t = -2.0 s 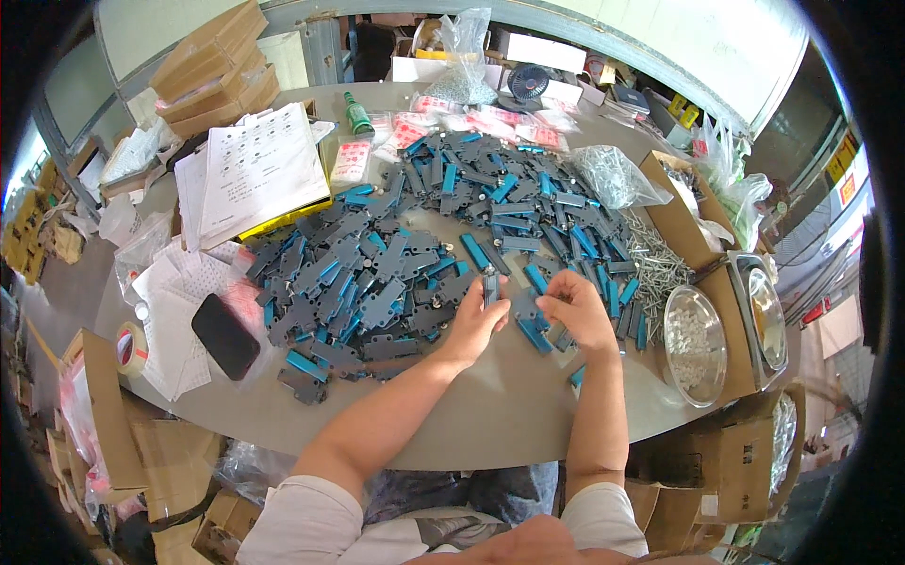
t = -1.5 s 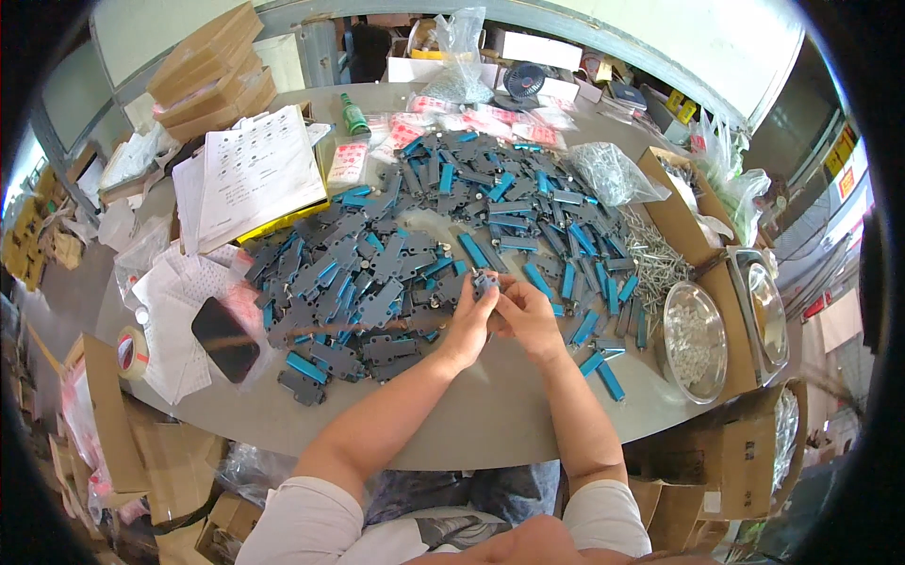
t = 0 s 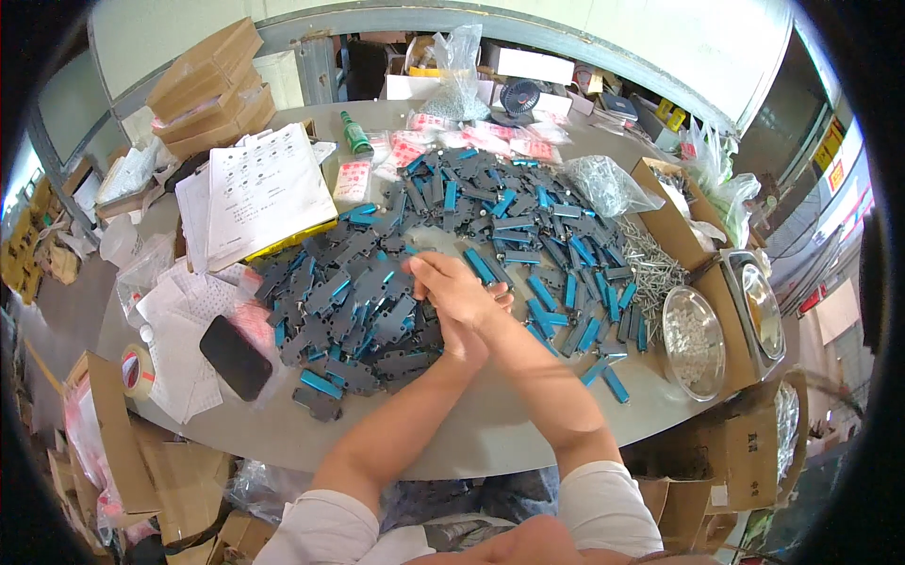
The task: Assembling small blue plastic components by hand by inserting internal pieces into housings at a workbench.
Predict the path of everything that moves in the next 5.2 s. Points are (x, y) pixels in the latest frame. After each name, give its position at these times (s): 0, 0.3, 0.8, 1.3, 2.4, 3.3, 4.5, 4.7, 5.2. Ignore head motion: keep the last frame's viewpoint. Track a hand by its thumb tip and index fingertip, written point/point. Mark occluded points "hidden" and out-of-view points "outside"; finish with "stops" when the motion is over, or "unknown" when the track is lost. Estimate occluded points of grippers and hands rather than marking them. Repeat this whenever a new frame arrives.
grey and blue plastic housing: hidden hidden (564, 281) (551, 315) (524, 291) (498, 293) (400, 257) hidden hidden
narrow grey insert with metal tip: hidden hidden hidden (505, 318) (496, 290) (490, 292) hidden hidden hidden
left hand: (451, 290)/(484, 280) (484, 288)/(504, 290) (524, 320)/(524, 313) (519, 323)/(517, 306) (495, 298)/(500, 282) (498, 306)/(493, 275) (465, 294)/(496, 282) (483, 292)/(491, 283) (530, 349)/(541, 340)
right hand: (410, 266)/(405, 270) (541, 266)/(537, 259) (559, 280)/(556, 271) (547, 332)/(555, 321) (535, 303)/(534, 283) (514, 320)/(507, 297) (436, 283)/(448, 288) (474, 249)/(478, 244) (562, 307)/(553, 287)

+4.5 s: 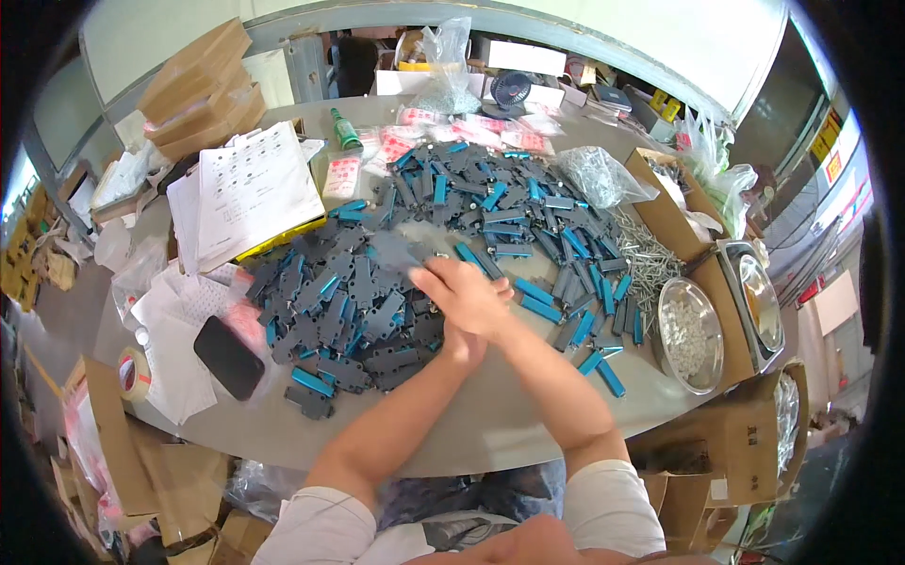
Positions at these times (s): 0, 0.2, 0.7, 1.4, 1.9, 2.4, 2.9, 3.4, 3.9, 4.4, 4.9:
grey and blue plastic housing: hidden hidden (555, 288) (543, 297) (529, 287) (518, 287) (508, 290) (508, 290) (516, 294) (428, 235) hidden
left hand: (461, 288)/(494, 276) (480, 286)/(488, 277) (528, 344)/(539, 335) (501, 290)/(505, 290) (503, 287)/(506, 279) (498, 284)/(509, 275) (506, 302)/(506, 276) (494, 296)/(498, 279) (501, 298)/(506, 281) (492, 298)/(498, 285) (530, 344)/(547, 333)
right hand: (431, 277)/(444, 282) (470, 243)/(475, 237) (561, 301)/(553, 281) (551, 312)/(552, 290) (542, 276)/(539, 268) (539, 280)/(535, 277) (526, 288)/(527, 283) (532, 282)/(545, 284) (536, 282)/(537, 297) (459, 217)/(451, 241) (487, 254)/(482, 248)

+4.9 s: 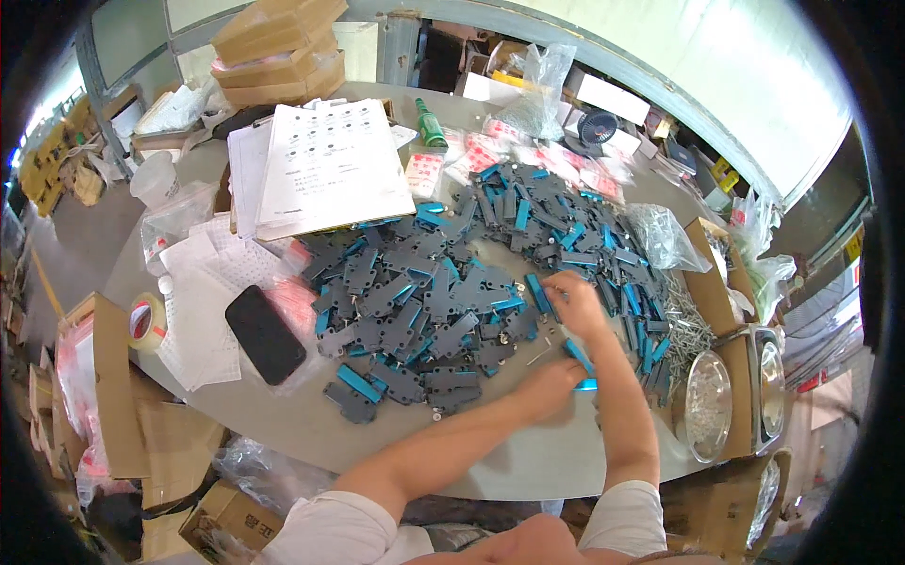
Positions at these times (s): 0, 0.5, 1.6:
blue-topped plastic housing: (539, 294) (579, 321) hidden
left hand: (569, 384)/(587, 377) (566, 367)/(572, 347) (566, 370)/(568, 344)
right hand: (550, 290)/(546, 282) (581, 321)/(576, 316) (541, 280)/(523, 263)

